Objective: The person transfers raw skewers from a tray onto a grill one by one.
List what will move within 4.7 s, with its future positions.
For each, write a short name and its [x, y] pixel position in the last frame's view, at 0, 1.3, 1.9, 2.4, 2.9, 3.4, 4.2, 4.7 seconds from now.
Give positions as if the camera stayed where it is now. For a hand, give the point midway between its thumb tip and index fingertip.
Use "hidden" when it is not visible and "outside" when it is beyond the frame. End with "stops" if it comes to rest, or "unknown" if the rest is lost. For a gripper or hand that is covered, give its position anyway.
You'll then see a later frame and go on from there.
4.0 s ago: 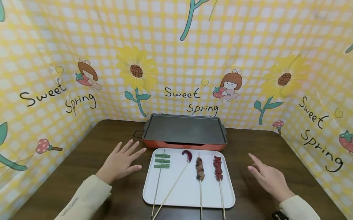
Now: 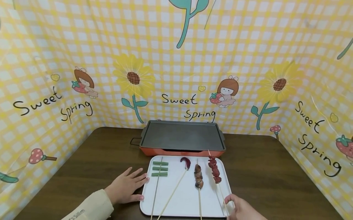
red meat skewer: [216, 177] [215, 144] [214, 136] [214, 132] [214, 133] [213, 136] stops
right hand: [220, 212] [211, 168] [207, 157] [206, 152] [207, 152] [206, 154] [207, 159] [206, 178]

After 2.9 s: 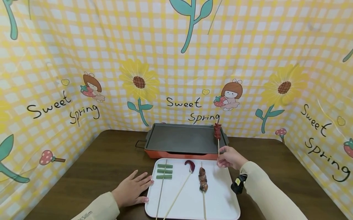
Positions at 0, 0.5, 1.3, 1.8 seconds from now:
right hand: [211, 154] [210, 157] [212, 162] [210, 181]

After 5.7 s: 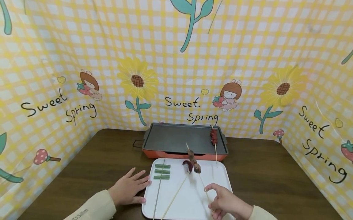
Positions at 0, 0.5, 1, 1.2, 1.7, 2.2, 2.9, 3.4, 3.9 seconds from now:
brown meat skewer: [197, 167] [201, 150] [205, 140] [205, 138] [208, 133] [209, 133] [203, 134] [202, 138] [202, 141]
right hand: [199, 198] [199, 177] [200, 164] [200, 161] [202, 154] [201, 153] [197, 154] [195, 158] [195, 160]

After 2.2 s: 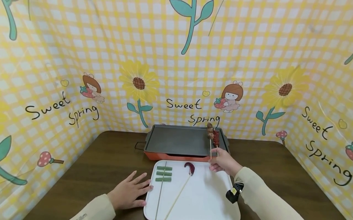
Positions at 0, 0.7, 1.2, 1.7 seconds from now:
brown meat skewer: [210, 135] [205, 136] [204, 140] [204, 143]
right hand: [203, 155] [199, 155] [197, 159] [197, 162]

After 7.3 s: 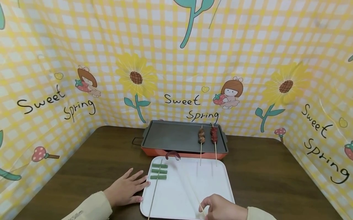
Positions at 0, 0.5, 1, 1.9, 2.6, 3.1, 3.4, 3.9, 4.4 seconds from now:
octopus tentacle skewer: [178, 159] [178, 151] [182, 136] [183, 120] [188, 128] stops
right hand: [198, 216] [194, 206] [187, 185] [177, 158] [180, 164] [180, 165] [182, 163] [181, 172] [173, 203]

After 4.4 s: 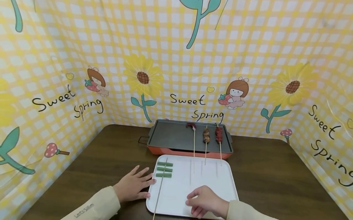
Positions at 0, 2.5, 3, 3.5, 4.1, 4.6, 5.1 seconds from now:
green vegetable skewer: [163, 175] [161, 174] [162, 161] [169, 137] [165, 125] [172, 118] [173, 124]
right hand: [178, 201] [155, 212] [161, 201] [164, 172] [162, 157] [168, 148] [168, 153]

